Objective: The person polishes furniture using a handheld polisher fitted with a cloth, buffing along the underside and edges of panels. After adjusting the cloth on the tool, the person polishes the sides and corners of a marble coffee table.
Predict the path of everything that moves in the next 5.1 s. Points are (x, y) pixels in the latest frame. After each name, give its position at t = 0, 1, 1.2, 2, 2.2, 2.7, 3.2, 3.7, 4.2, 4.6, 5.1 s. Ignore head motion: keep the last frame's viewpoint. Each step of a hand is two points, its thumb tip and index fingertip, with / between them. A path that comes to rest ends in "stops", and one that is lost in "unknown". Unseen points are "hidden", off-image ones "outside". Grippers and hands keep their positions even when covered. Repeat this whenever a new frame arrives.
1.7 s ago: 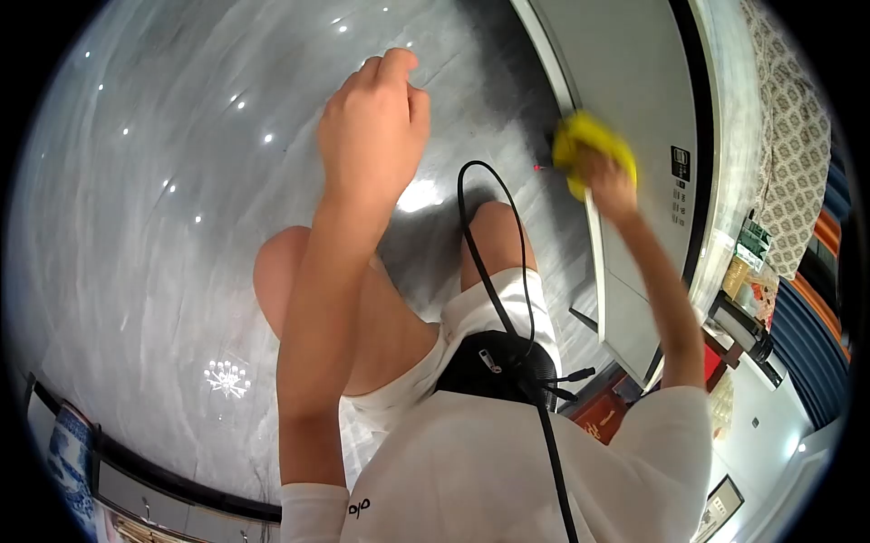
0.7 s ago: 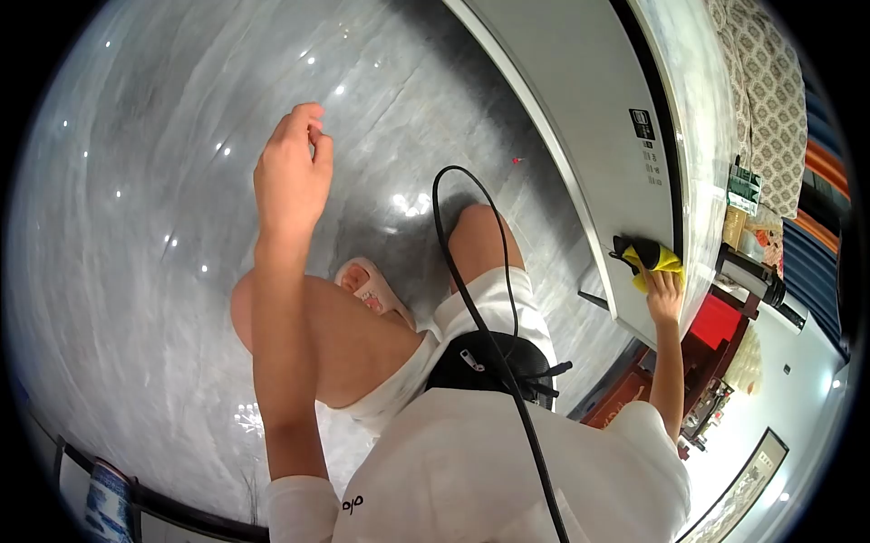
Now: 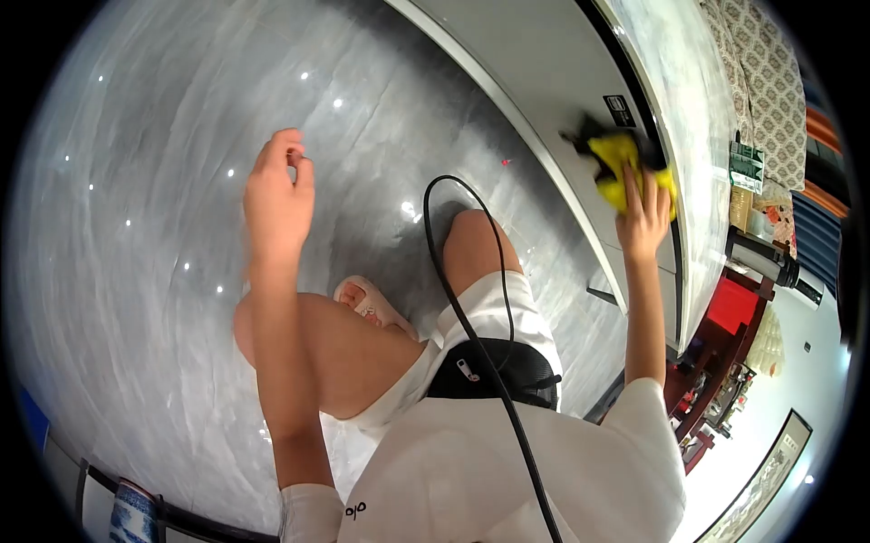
yellow and black cleaning cloth: (621, 163) (646, 240) (646, 254) (649, 300) (648, 311) (590, 240) (635, 268) (573, 260) (613, 291) (645, 310) (626, 288)
left hand: (296, 158)/(296, 138) (310, 146)/(315, 128) (311, 147)/(317, 130) (408, 145)/(414, 130) (374, 153)/(378, 138) (368, 211)/(362, 185) (380, 265)/(379, 234) (365, 270)/(365, 242) (512, 245)/(522, 221) (652, 339)/(641, 292) (607, 339)/(627, 314)
right hand: (638, 207)/(629, 164) (652, 259)/(650, 240) (649, 275)/(652, 254) (653, 308)/(654, 300) (651, 322)/(655, 311) (595, 255)/(583, 243) (634, 282)/(629, 269) (579, 269)/(573, 250) (643, 293)/(633, 273) (668, 295)/(656, 275) (631, 312)/(621, 282)

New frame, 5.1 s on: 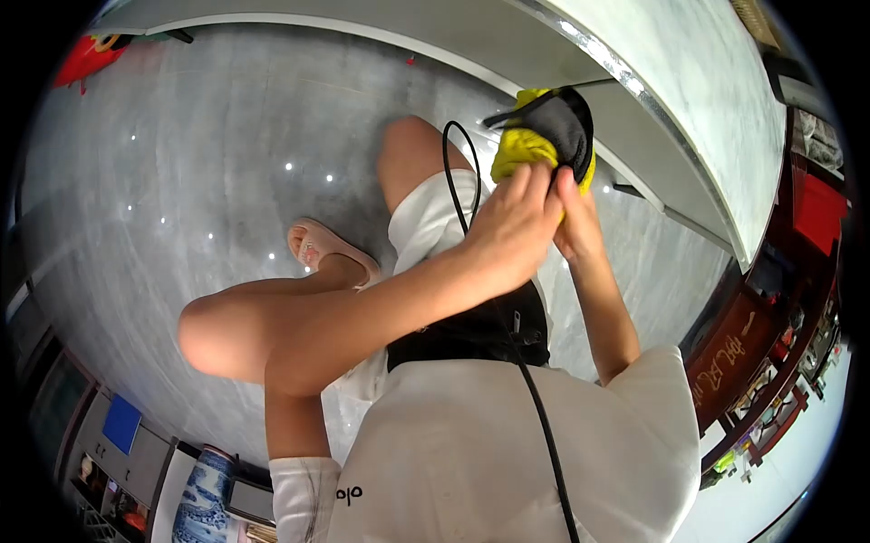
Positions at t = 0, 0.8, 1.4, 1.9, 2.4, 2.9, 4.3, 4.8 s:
yellow and black cleaning cloth: (546, 136) (632, 149) (642, 216) (642, 157) (662, 187) (542, 134) (431, 109) (381, 144)
left hand: (538, 227)/(559, 178) (263, 156)/(273, 135) (255, 188)/(262, 175) (252, 178)/(262, 164) (253, 184)/(265, 168) (238, 190)/(250, 175) (220, 170)/(230, 159) (319, 152)/(337, 112)
right hand: (564, 173)/(558, 136) (610, 148)/(636, 153) (639, 216)/(658, 218) (613, 152)/(642, 149) (641, 187)/(679, 202) (537, 152)/(544, 134) (435, 104)/(431, 91) (424, 123)/(397, 125)

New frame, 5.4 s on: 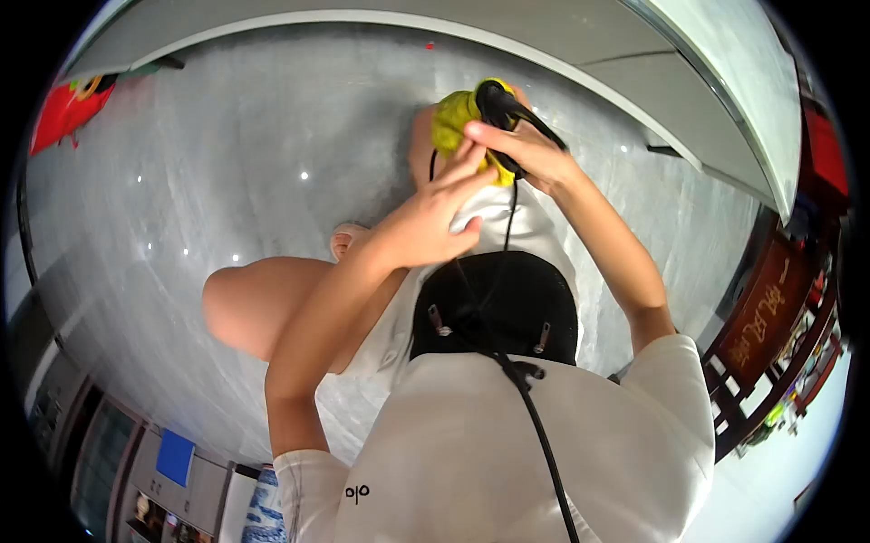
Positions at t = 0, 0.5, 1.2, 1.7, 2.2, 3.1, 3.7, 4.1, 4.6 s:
yellow and black cleaning cloth: (481, 125) (709, 192) (686, 168) (694, 177) (682, 169) (683, 176) (682, 178) (618, 132) (682, 190)
left hand: (476, 215)/(498, 167) (466, 156)/(485, 130) (442, 159)/(457, 136) (425, 141)/(428, 128) (447, 153)/(455, 137) (427, 150)/(435, 134) (419, 138)/(427, 132) (442, 131)/(450, 128) (709, 108)/(714, 97)
right hand: (476, 125)/(479, 101) (710, 187)/(711, 187) (678, 167)/(691, 165) (689, 174)/(710, 176) (677, 167)/(699, 163) (676, 177)/(702, 169) (679, 176)/(701, 166) (619, 142)/(624, 115) (705, 200)/(681, 146)

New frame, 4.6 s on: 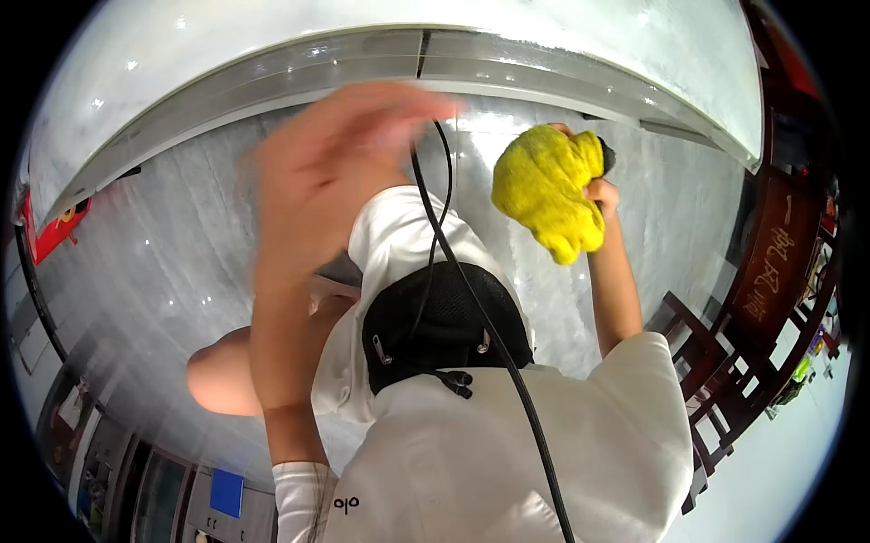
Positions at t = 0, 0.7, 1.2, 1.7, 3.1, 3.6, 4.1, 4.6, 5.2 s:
yellow and black cleaning cloth: (551, 187) (496, 166) (482, 238) (550, 248) (624, 164) (595, 139) (609, 144) (621, 149) (626, 138)
left hand: (403, 127)/(426, 94) (452, 165)/(439, 141) (442, 258)/(453, 201) (534, 273)/(536, 207) (636, 165)/(627, 129) (498, 136)/(494, 119) (431, 154)/(432, 141) (413, 155)/(412, 143) (358, 154)/(359, 143)
right hand: (586, 191)/(545, 130) (537, 142)/(498, 132) (498, 213)/(495, 191) (559, 259)/(564, 225) (608, 174)/(635, 154) (610, 132)/(630, 129) (627, 128)/(651, 129) (624, 131)/(636, 126) (629, 125)/(635, 133)

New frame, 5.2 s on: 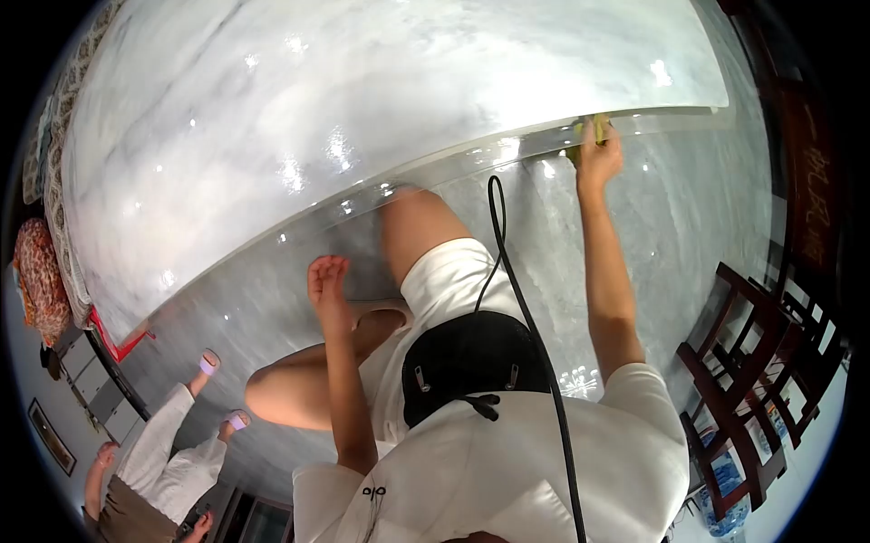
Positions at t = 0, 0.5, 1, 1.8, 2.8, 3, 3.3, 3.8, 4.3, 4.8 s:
yellow and black cleaning cloth: (587, 138) (494, 168) (420, 183) (554, 146) (302, 298) (268, 321) (221, 332) (232, 286) (287, 260) (280, 252)
left hand: (330, 267)/(328, 258) (353, 253)/(356, 244) (307, 279)/(310, 270) (312, 269)/(314, 262) (303, 296)/(295, 269) (287, 323)/(275, 272) (218, 310)/(268, 320) (278, 272)/(279, 257) (287, 223)/(295, 207) (281, 258)/(279, 256)
right hand: (585, 122)/(596, 127) (526, 136)/(540, 135) (442, 164)/(447, 156) (583, 121)/(595, 118) (320, 275)/(318, 247) (294, 281)/(285, 249) (257, 309)/(239, 277) (277, 290)/(258, 280) (334, 251)/(331, 247) (379, 232)/(375, 220)

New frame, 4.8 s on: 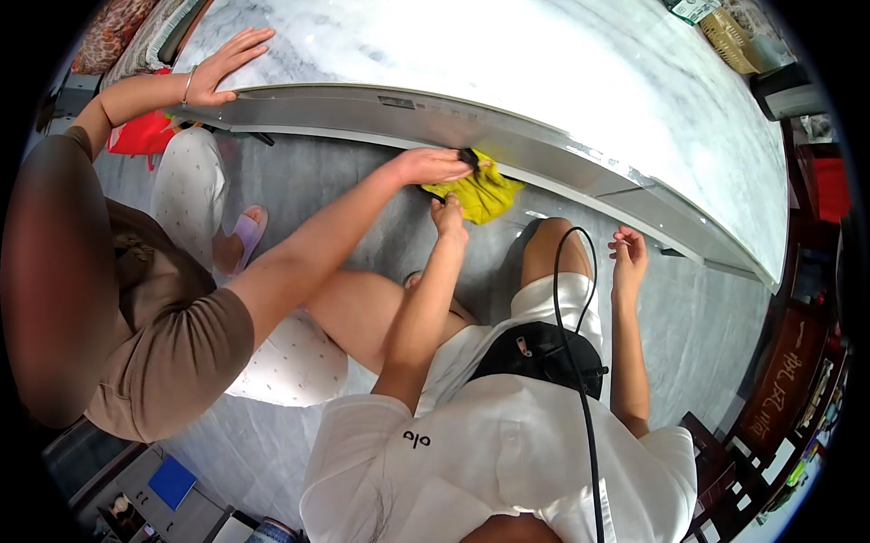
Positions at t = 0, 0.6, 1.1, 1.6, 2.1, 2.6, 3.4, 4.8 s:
yellow and black cleaning cloth: (476, 187) (435, 175) (507, 195) (510, 190) (443, 178) (387, 169) (443, 175) (443, 175)
left hand: (454, 193)/(449, 189) (425, 189)/(416, 191) (501, 206)/(498, 213) (508, 210)/(507, 214) (439, 180)/(437, 189) (386, 183)/(385, 182) (478, 199)/(478, 187) (350, 184)/(357, 164)
right hand: (620, 239)/(620, 229) (620, 239)/(617, 230) (622, 243)/(621, 234) (627, 251)/(626, 241) (625, 243)/(623, 234) (626, 240)/(623, 232) (632, 255)/(629, 247) (621, 277)/(620, 271)

